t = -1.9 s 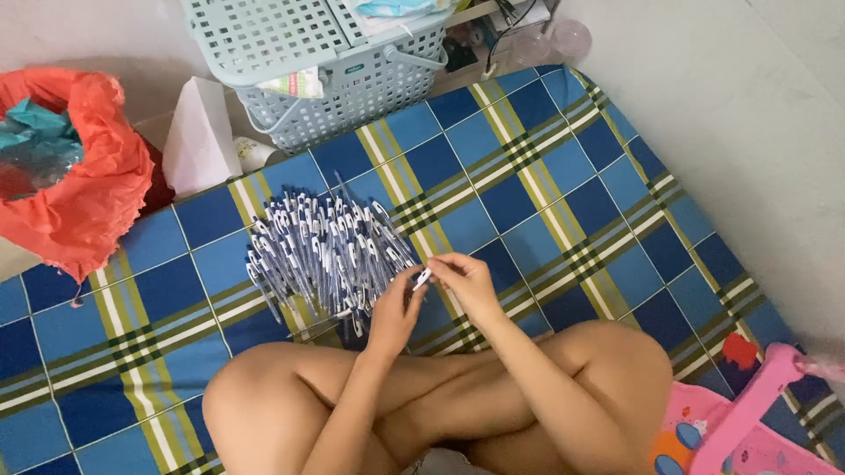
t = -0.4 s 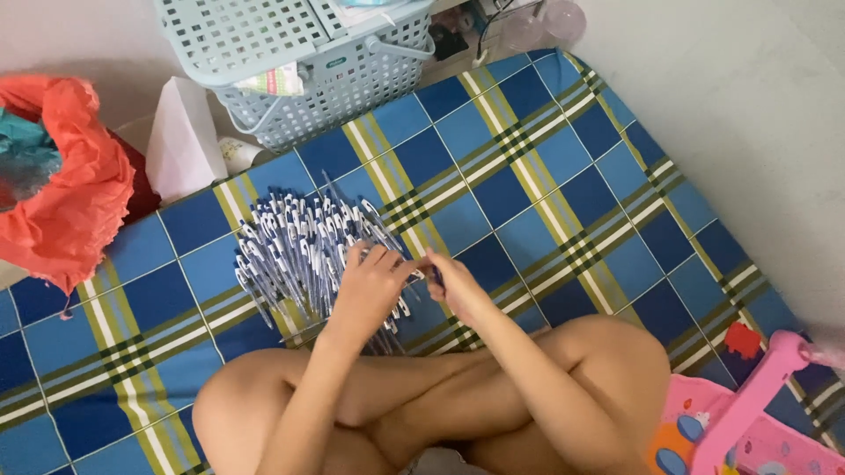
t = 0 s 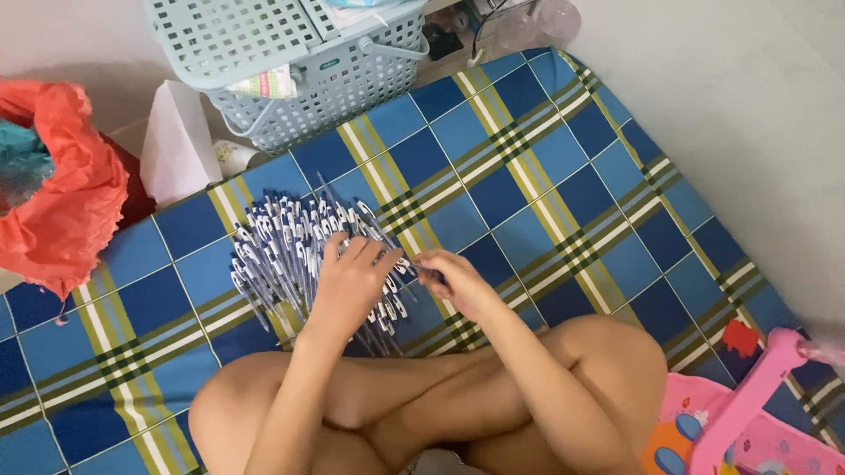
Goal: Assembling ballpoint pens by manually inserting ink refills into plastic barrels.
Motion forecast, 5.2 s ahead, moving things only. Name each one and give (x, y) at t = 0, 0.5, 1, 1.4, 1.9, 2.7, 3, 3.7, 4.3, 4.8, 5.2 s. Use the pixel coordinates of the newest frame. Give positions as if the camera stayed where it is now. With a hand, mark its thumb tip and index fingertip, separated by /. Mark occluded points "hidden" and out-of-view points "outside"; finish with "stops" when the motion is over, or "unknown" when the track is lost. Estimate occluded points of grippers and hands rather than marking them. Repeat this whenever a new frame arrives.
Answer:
clear pen barrel with white clip: (380, 259) (365, 278) (402, 306) (399, 295) (396, 295) (398, 291) (396, 294) (392, 292) (390, 294) (480, 221) (461, 222)
thin ink refill: (413, 265) (419, 248) (425, 272) (438, 260) hidden hidden hidden hidden hidden hidden hidden
small blue pen cap: (441, 278) (459, 263) (453, 266) hidden hidden (417, 268) (421, 270) (413, 275) hidden hidden hidden
left hand: (380, 255)/(394, 257) (370, 278)/(369, 262) (400, 283)/(412, 273) (419, 293)/(414, 282) (417, 294)/(413, 284) (418, 291)/(409, 286) (418, 292)/(408, 282) (413, 292)/(406, 284) (407, 292)/(395, 279) (325, 318)/(320, 308) (354, 296)/(347, 284)
right hand: (423, 261)/(415, 259) (444, 245)/(439, 239) (439, 251)/(427, 245) (465, 236)/(461, 217) (421, 260)/(413, 238) (419, 257)/(412, 251) (424, 255)/(418, 247) (422, 269)/(417, 263) (403, 282)/(396, 272) (484, 243)/(485, 240) (420, 275)/(418, 265)

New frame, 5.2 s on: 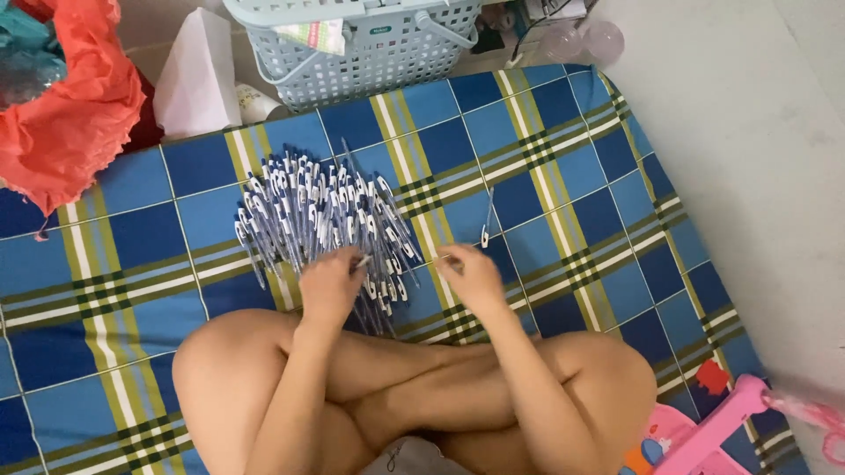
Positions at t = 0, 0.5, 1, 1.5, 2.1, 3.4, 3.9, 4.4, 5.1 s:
clear pen barrel with white clip: (359, 264) (398, 269) (400, 279) (397, 279) (402, 274) (420, 292) (410, 258) (378, 243) (388, 262)
small blue pen cap: hidden hidden hidden hidden (426, 260) (471, 267) (447, 290) (466, 277) (466, 275)
left hand: (363, 272)/(357, 259) (405, 271)/(416, 261) (404, 272)/(414, 271) (402, 276)/(410, 284) (406, 272)/(415, 281) (430, 293)/(433, 288) (411, 255)/(420, 258) (380, 246)/(389, 243) (389, 256)/(392, 240)
right hand: (436, 264)/(434, 254) (418, 255)/(415, 257) (420, 256)/(415, 259) (415, 263)/(413, 271) (427, 248)/(427, 249) (488, 246)/(476, 248) (439, 263)/(426, 268) (458, 261)/(454, 254) (463, 250)/(455, 257)

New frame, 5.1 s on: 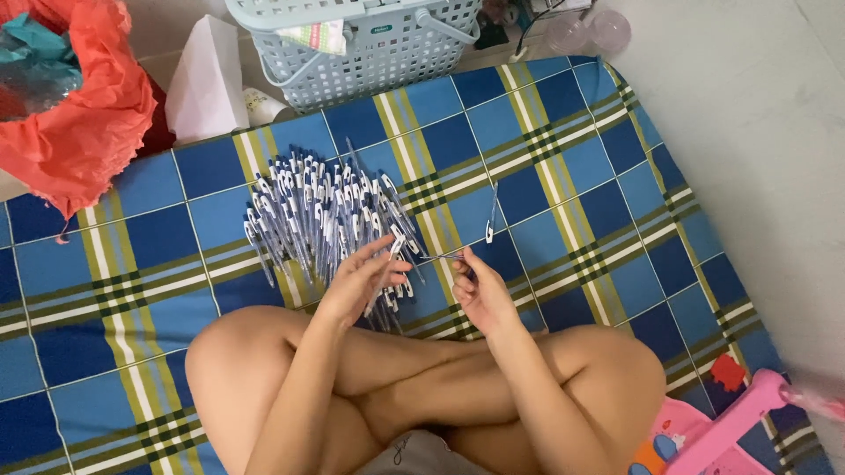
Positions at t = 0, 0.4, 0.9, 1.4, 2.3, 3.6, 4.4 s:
clear pen barrel with white clip: (389, 261) (395, 274) (401, 276) (409, 281) (407, 286) (504, 205) (515, 214)
small blue pen cap: (469, 273) (462, 271) (453, 268) (444, 265) hidden hidden hidden
left hand: (390, 255)/(394, 239) (407, 276)/(408, 264) (409, 282)/(414, 269) (418, 289)/(419, 274) (410, 290)/(415, 283) (371, 276)/(357, 265) (392, 271)/(385, 255)
right hand: (465, 248)/(457, 255) (484, 238)/(469, 248) (451, 253)/(445, 256) (455, 254)/(443, 247) (434, 283)/(429, 288) (488, 235)/(496, 223) (444, 275)/(444, 257)

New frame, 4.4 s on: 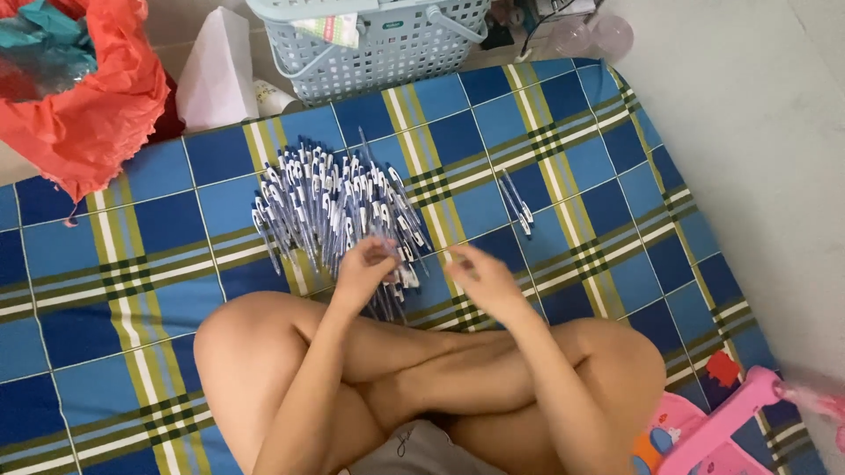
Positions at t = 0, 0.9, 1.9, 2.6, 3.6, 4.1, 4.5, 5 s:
clear pen barrel with white clip: (388, 253) (433, 283) (420, 271) (411, 250) (403, 286) (406, 278) (409, 280) (424, 279)
thin ink refill: hidden hidden hidden (436, 271) (454, 269) (457, 261) (452, 261) hidden
small blue pen cap: hidden (457, 267) (477, 278) hidden (484, 279) (478, 276) (473, 273) (466, 269)
left hand: (395, 262)/(389, 247) (435, 287)/(440, 285) (428, 277)/(429, 266) (407, 252)/(421, 254) (401, 267)/(405, 252) (415, 286)/(418, 272) (415, 284)/(421, 273) (428, 282)/(434, 273)
right hand: (447, 266)/(446, 250) (464, 254)/(461, 253) (484, 253)/(467, 257) (442, 282)/(441, 270) (474, 257)/(463, 248) (493, 246)/(477, 236) (482, 253)/(470, 241) (477, 250)/(466, 234)

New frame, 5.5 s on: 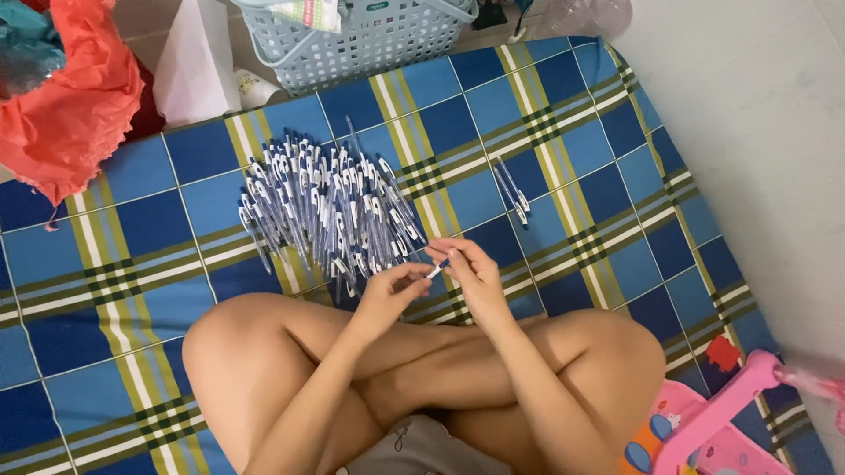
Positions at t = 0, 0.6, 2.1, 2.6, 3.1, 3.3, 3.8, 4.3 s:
clear pen barrel with white clip: (422, 277) (415, 273) (521, 188) stops
clear pen barrel with white clip: hidden hidden hidden (397, 262) (422, 272) (422, 270) (423, 270) (407, 256)
small blue pen cap: hidden hidden hidden hidden hidden hidden (451, 248) (449, 271)
left hand: (427, 283)/(434, 269) (420, 278)/(428, 266) (394, 260)/(390, 246) (405, 252)/(400, 256) (431, 282)/(436, 256) (428, 279)/(433, 263) (427, 277)/(431, 263) (406, 258)/(411, 260)
right hand: (451, 248)/(436, 240) (450, 258)/(457, 278) (460, 232)/(467, 235) (409, 284)/(411, 280) (438, 254)/(439, 254) (442, 251)/(442, 255) (466, 233)/(456, 234) (434, 236)/(420, 253)

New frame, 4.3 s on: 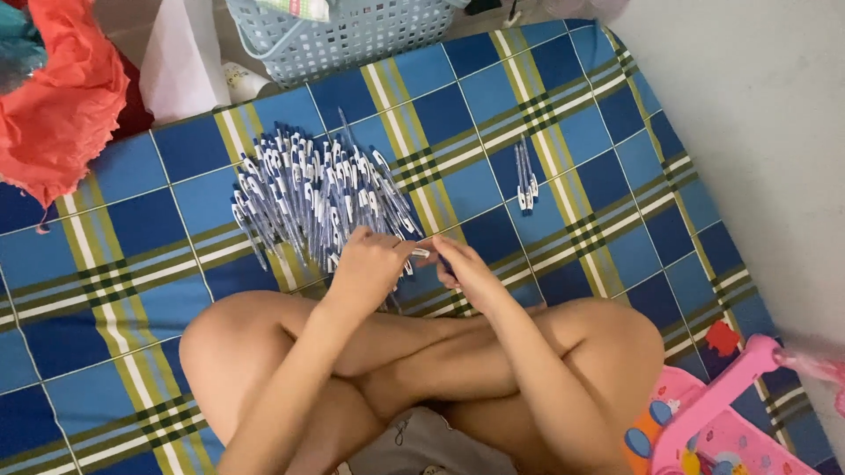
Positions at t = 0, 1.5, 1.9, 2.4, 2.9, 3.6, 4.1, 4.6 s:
clear pen barrel with white clip: (403, 251) (386, 256) (387, 261) (394, 266) (397, 267) (402, 271) (409, 270) (498, 184)
small blue pen cap: (446, 265) (467, 258) (459, 255) (448, 251) (437, 247) hidden hidden hidden
left hand: (402, 252)/(407, 254) (377, 252)/(381, 229) (396, 266)/(392, 252) (401, 270)/(400, 260) (406, 276)/(404, 258) (403, 277)/(408, 267) (405, 277)/(405, 256) (379, 267)/(365, 279)
right hand: (430, 230)/(416, 247) (455, 226)/(451, 244) (462, 220)/(459, 240) (445, 230)/(449, 249) (445, 235)/(429, 233) (427, 252)/(431, 285) (421, 269)/(422, 283) (490, 210)/(495, 226)

